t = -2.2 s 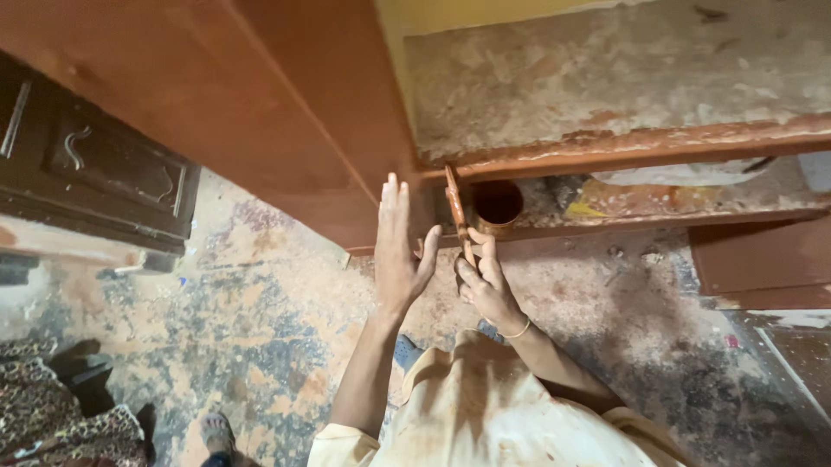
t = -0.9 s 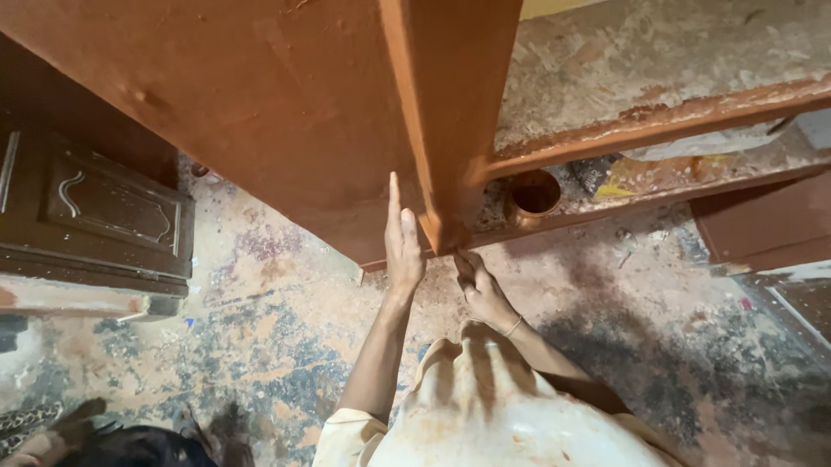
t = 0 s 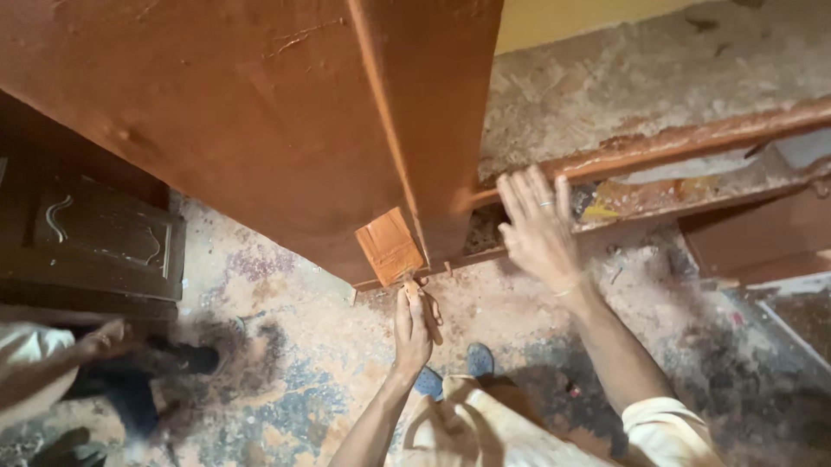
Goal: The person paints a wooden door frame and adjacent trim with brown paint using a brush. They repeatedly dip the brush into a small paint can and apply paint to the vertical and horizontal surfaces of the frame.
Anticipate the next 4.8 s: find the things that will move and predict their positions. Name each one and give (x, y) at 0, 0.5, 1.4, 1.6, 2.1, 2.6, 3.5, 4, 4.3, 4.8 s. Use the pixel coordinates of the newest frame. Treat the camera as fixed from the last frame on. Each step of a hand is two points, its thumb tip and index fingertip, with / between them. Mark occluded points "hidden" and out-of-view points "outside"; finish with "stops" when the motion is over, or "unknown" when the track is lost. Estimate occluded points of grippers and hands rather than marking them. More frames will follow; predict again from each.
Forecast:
wide paintbrush with wooden handle: (403, 276) (432, 210) (457, 265) (456, 244) (432, 247) (434, 260) (451, 274) (447, 217) (457, 284) (426, 237)
left hand: (415, 298)/(426, 285) (435, 262)/(447, 247) (457, 275)/(466, 294) (455, 277)/(465, 256) (434, 268)/(445, 269) (437, 288)/(437, 267) (454, 299)/(460, 295) (452, 270)/(447, 238) (461, 304)/(464, 304) (432, 292)/(422, 251)
right hand: (503, 231)/(506, 183) (493, 231)/(502, 187) (495, 230)/(500, 186) (505, 237)/(499, 185) (491, 228)/(496, 187) (491, 228)/(496, 186) (492, 226)/(499, 184) (509, 212)/(497, 182) (492, 227)/(496, 186) (489, 219)/(493, 183)

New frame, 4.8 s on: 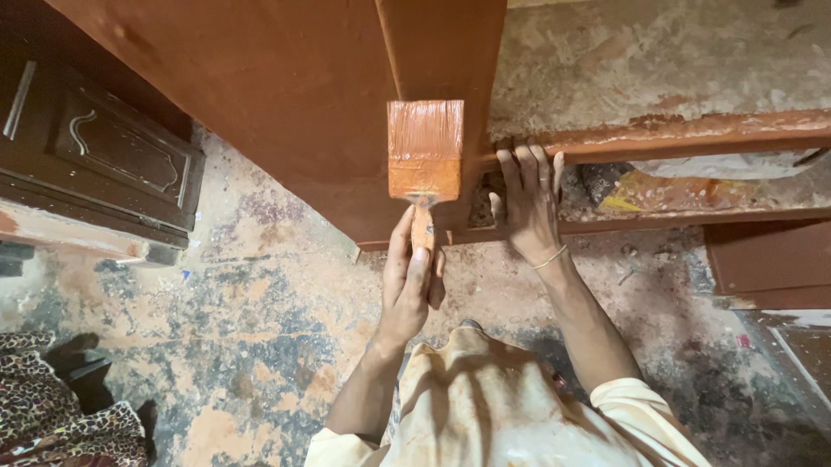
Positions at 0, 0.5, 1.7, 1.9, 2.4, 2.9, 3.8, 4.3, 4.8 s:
wide paintbrush with wooden handle: (423, 195) (449, 262) (442, 223) (453, 206) (501, 205) (411, 223) (362, 238) (530, 231) (365, 244)
left hand: (421, 251)/(418, 209) (448, 278)/(450, 262) (439, 256)/(445, 237) (450, 262)/(444, 222) (498, 256)/(495, 218) (440, 262)/(415, 232) (389, 265)/(362, 241) (524, 284)/(519, 242) (388, 274)/(364, 249)
right hand: (494, 189)/(503, 149) (494, 199)/(504, 153) (493, 198)/(504, 153) (499, 198)/(505, 153) (600, 182)/(610, 128) (597, 182)/(611, 123) (593, 178)/(612, 121) (593, 179)/(612, 121) (544, 188)/(562, 138)

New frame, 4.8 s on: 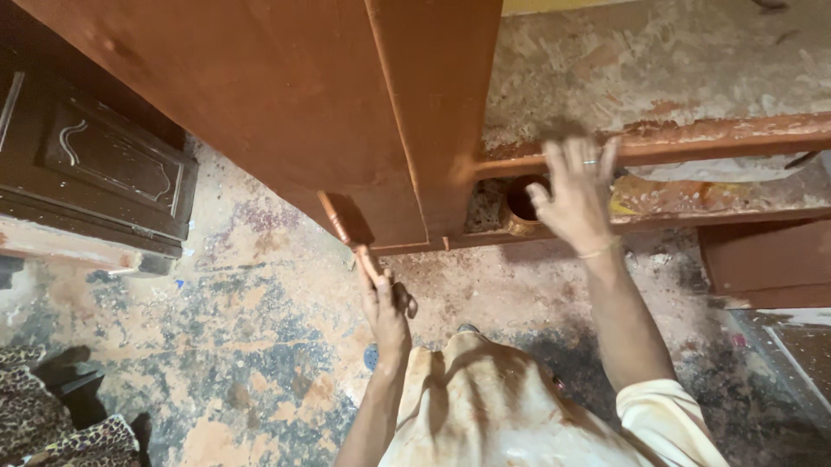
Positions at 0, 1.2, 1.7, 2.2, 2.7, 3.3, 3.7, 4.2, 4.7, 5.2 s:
wide paintbrush with wooden handle: (357, 243) (429, 211) (401, 187) (425, 263) (415, 177) (444, 227) (460, 188) (441, 234) (434, 185) (436, 242)
left hand: (381, 273)/(356, 248) (452, 261)/(432, 223) (410, 249)/(396, 210) (422, 284)/(414, 267) (413, 245)/(394, 204) (446, 265)/(436, 236) (455, 253)/(443, 211) (445, 269)/(434, 240) (435, 241)/(418, 208) (436, 263)/(429, 246)
right hand: (535, 179)/(550, 128) (519, 182)/(530, 138) (520, 180)/(524, 122) (521, 178)/(531, 134) (518, 175)/(524, 122) (520, 179)/(528, 126) (524, 172)/(528, 128) (519, 177)/(531, 139) (522, 178)/(531, 138) (517, 175)/(528, 130)

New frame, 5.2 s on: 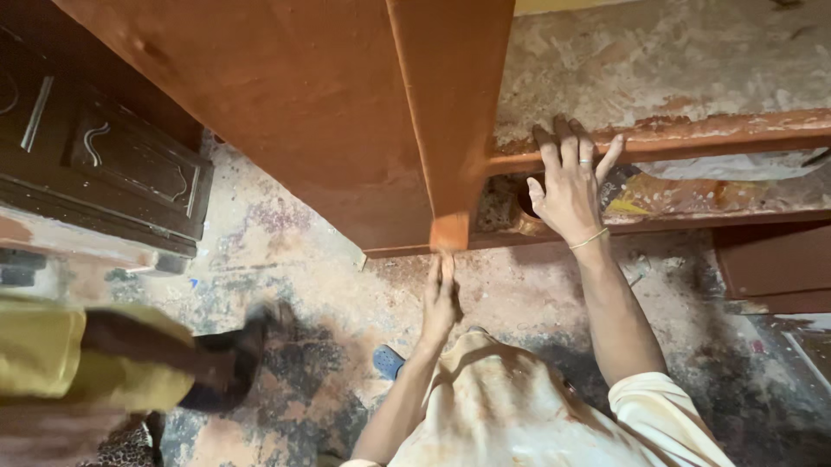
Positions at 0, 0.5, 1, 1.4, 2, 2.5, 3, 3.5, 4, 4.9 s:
wide paintbrush with wooden handle: (448, 249) (439, 187) (442, 241) (428, 180) (457, 241) (468, 187) (457, 244) (482, 196) (351, 236) (438, 256)
left hand: (448, 270)/(441, 253) (445, 243)/(425, 202) (443, 273)/(432, 249) (430, 254)/(408, 211) (459, 280)/(446, 250) (468, 240)/(451, 208) (453, 295)/(443, 260) (460, 245)/(468, 208) (362, 284)/(344, 259) (439, 282)/(447, 283)

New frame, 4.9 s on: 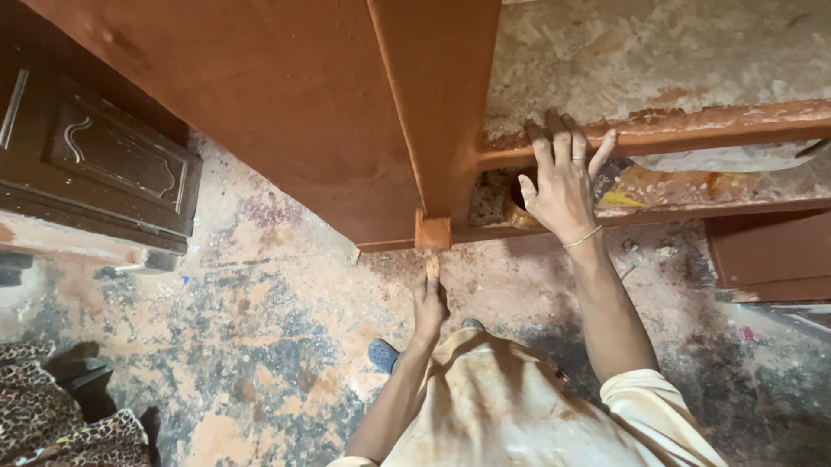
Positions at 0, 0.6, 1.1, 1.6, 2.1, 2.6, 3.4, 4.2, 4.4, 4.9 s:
wide paintbrush with wooden handle: (432, 248) (432, 219) (444, 237) (409, 149) (443, 247) (335, 169) (439, 244) (438, 78) (449, 177) (435, 231)
left hand: (434, 274)/(442, 275) (433, 249)/(443, 246) (443, 266)/(453, 266) (407, 239)/(426, 209) (437, 281)/(445, 284) (365, 241)/(334, 210) (445, 283)/(430, 252) (437, 141)/(425, 101) (444, 210)/(436, 188) (431, 259)/(440, 248)

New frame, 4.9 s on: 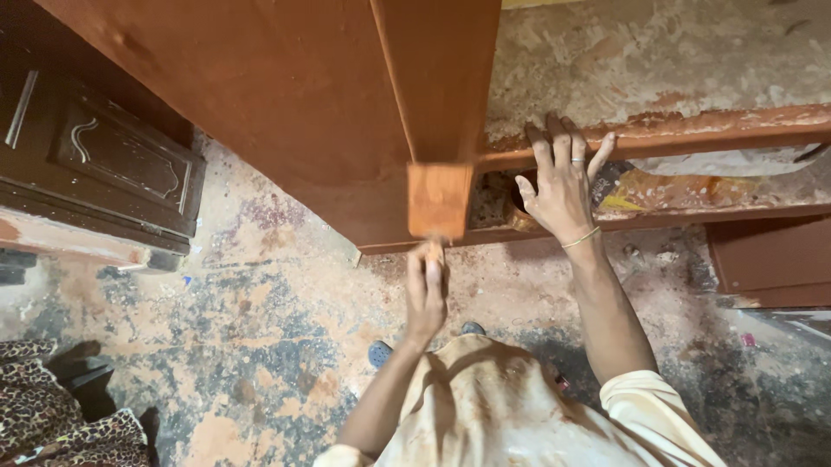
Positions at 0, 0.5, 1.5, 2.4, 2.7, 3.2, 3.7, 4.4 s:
wide paintbrush with wooden handle: (436, 233) (405, 65) (451, 54) (456, 262) (459, 246) (493, 239) (581, 224) (409, 245)
left hand: (433, 261)/(442, 251) (403, 104)/(416, 78) (435, 123)/(433, 85) (451, 281)/(453, 281) (456, 278)/(452, 252) (485, 305)/(484, 265) (419, 222)/(404, 183) (355, 197)/(344, 165)
right hand: (516, 180)/(535, 137) (517, 177)/(535, 132) (516, 179)/(538, 136) (511, 179)/(531, 141) (538, 194)/(575, 161) (496, 264)/(497, 248) (583, 250)/(585, 235) (428, 273)/(422, 264)

